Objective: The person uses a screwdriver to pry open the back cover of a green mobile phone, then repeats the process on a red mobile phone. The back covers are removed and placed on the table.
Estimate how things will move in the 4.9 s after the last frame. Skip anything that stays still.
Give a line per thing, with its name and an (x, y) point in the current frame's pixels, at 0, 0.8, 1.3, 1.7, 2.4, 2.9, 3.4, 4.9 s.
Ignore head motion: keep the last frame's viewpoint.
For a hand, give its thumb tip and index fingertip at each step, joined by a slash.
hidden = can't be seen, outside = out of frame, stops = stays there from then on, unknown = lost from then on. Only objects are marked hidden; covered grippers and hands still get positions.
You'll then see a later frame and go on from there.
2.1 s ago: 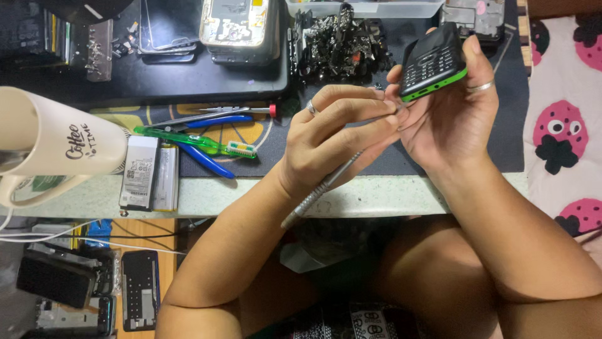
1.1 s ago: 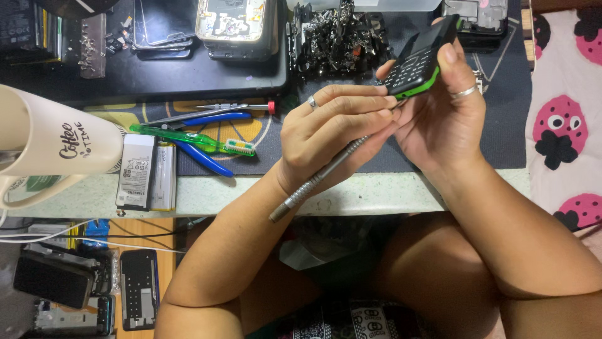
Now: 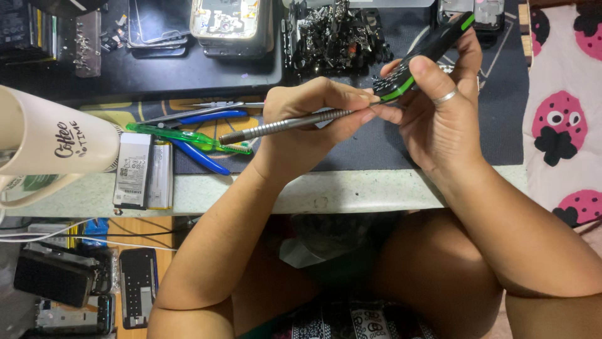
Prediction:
green and black keypad phone: (423, 57) (427, 54) (425, 57) (427, 54) (386, 69) (373, 82) (375, 80) outside
silver metal pry tool: (296, 122) (322, 164) (307, 143) (296, 124) (289, 126) (305, 134) (311, 137) (317, 161)
left hand: (369, 115)/(357, 106) (381, 109)/(375, 105) (376, 116)/(364, 107) (371, 116)/(363, 105) (353, 94)/(350, 79) (361, 98)/(358, 85) (359, 95)/(360, 87) (379, 122)/(353, 110)
right hand: (421, 61)/(450, 24) (445, 50)/(441, 44) (435, 55)/(440, 38) (423, 60)/(455, 17) (353, 123)/(426, 15) (347, 130)/(406, 22) (350, 130)/(407, 25) outside

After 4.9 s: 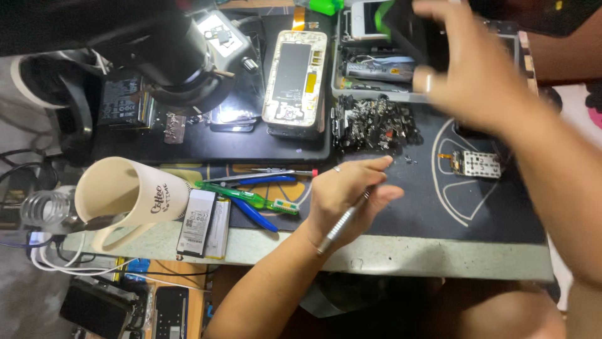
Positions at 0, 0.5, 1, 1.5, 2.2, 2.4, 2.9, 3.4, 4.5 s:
green and black keypad phone: (414, 33) outside hidden hidden hidden hidden hidden hidden hidden
red and black phone: hidden hidden (426, 69) (389, 185) (384, 180) (388, 171) (383, 156) (427, 131) (434, 124)
silver metal pry tool: (348, 215) (364, 215) (320, 189) (288, 159) (292, 154) (317, 162) (324, 166) (328, 178) (341, 194)
left hand: (400, 188)/(379, 177) (412, 191)/(385, 180) (376, 159)/(364, 148) (335, 130)/(325, 124) (344, 134)/(336, 128) (362, 148)/(356, 141) (371, 154)/(366, 147) (379, 166)/(371, 158) (395, 173)/(379, 163)
right hand: (415, 76)/(424, 14) (400, 27)/(393, 2) (433, 118)/(430, 95) (409, 209)/(399, 180) (416, 204)/(417, 163) (403, 189)/(408, 145) (385, 174)/(404, 122) (454, 127)/(457, 105) (475, 111)/(430, 111)

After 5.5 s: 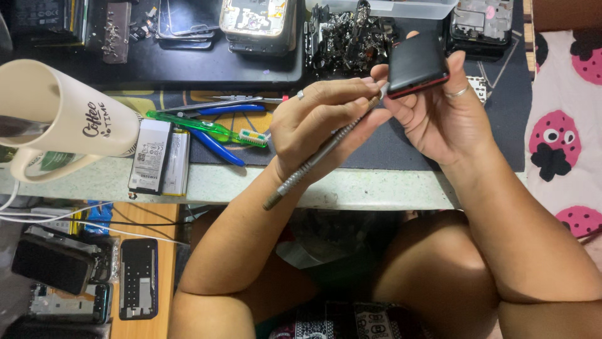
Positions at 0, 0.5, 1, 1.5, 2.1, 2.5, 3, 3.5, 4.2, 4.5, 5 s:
red and black phone: (417, 64) (422, 61) (427, 61) (419, 68) (398, 92) (388, 97) (389, 94) (397, 102) (403, 90) (407, 88) (399, 78)
silver metal pry tool: (325, 151) (319, 129) (337, 158) (322, 151) (326, 174) (329, 174) (335, 157) (323, 141) (332, 162) (340, 171) (366, 176)
left hand: (388, 118)/(360, 109) (378, 102)/(370, 85) (389, 122)/(385, 114) (388, 126)/(377, 116) (382, 136)/(367, 121) (374, 117)/(351, 126) (379, 107)/(363, 107) (372, 101)/(367, 89) (389, 123)/(376, 116) (390, 125)/(382, 120) (390, 107)/(382, 112)
right hand: (461, 51)/(409, 45) (469, 49)/(407, 60) (475, 45)/(408, 56) (467, 49)/(401, 58) (439, 78)/(356, 117) (422, 91)/(357, 138) (362, 135)/(392, 69) (386, 128)/(438, 81) (375, 121)/(422, 86) (376, 120)/(423, 87) (382, 103)/(407, 77)

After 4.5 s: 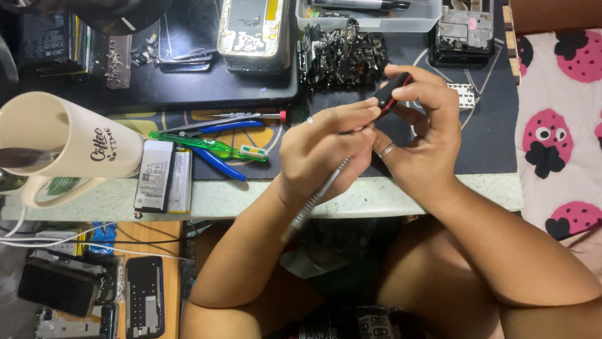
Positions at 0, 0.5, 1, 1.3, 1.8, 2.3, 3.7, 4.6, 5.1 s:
red and black phone: (388, 99) (380, 90) (368, 88) (368, 85) (375, 97) (364, 95) (361, 104) (370, 104) (375, 101)
silver metal pry tool: (326, 184) (353, 187) (359, 176) (342, 177) (320, 167) (348, 186) (337, 185) (332, 188) (344, 189)
left hand: (373, 136)/(364, 133) (372, 120)/(364, 125) (362, 108)/(355, 111) (363, 112)/(356, 117) (359, 118)/(343, 129) (356, 113)/(350, 123) (348, 116)/(342, 125) (361, 127)/(353, 136) (364, 130)/(357, 138)
right hand: (361, 130)/(403, 98) (366, 114)/(387, 89) (361, 103)/(376, 84) (355, 109)/(380, 85) (349, 120)/(383, 87) (350, 110)/(369, 90) (364, 117)/(382, 89) (364, 117)/(386, 97) (386, 95)/(402, 83)

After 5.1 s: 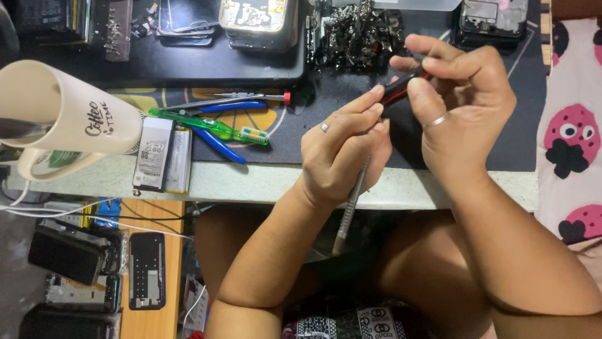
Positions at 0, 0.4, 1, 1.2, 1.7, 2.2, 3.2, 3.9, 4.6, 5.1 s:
silver metal pry tool: (358, 184) (360, 180) (339, 176) (324, 167) (367, 183) (348, 176) (346, 171) (352, 173) (354, 168) (346, 164)
left hand: (384, 120)/(377, 129) (387, 119)/(381, 127) (382, 114)/(367, 126) (377, 113)/(360, 122) (382, 117)/(373, 130) (376, 115)/(369, 124) (376, 114)/(363, 124) (378, 115)/(370, 122) (373, 109)/(365, 117) (371, 113)/(364, 118)
right hand: (412, 82)/(433, 69) (408, 85)/(429, 72) (404, 90)/(425, 76) (401, 91)/(421, 74) (388, 90)/(418, 76) (391, 90)/(421, 75) (401, 81)/(432, 70) (412, 70)/(439, 61) (403, 78)/(434, 67) (410, 70)/(439, 60)

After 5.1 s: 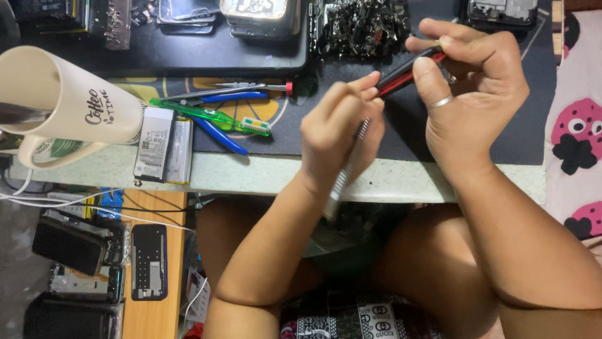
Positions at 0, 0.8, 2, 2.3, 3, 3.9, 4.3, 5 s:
red and black phone: (404, 73) (402, 77) (397, 119) (388, 122) (383, 122) (374, 105) (384, 104) (386, 106)
silver metal pry tool: (352, 157) (313, 138) (335, 211) (345, 213) (328, 189) (284, 210) (234, 95) (234, 114)
left hand: (379, 106)/(371, 110) (372, 104)/(360, 111) (382, 146)/(377, 143) (374, 144)/(374, 137) (372, 134)/(366, 126) (333, 138)/(312, 140) (199, 110)/(200, 113) (202, 98)/(202, 102)
right hand: (420, 61)/(451, 50) (417, 62)/(448, 52) (356, 132)/(448, 87) (350, 136)/(434, 92) (344, 133)/(440, 80) (355, 127)/(435, 91) (372, 129)/(453, 97) (380, 131)/(457, 93)

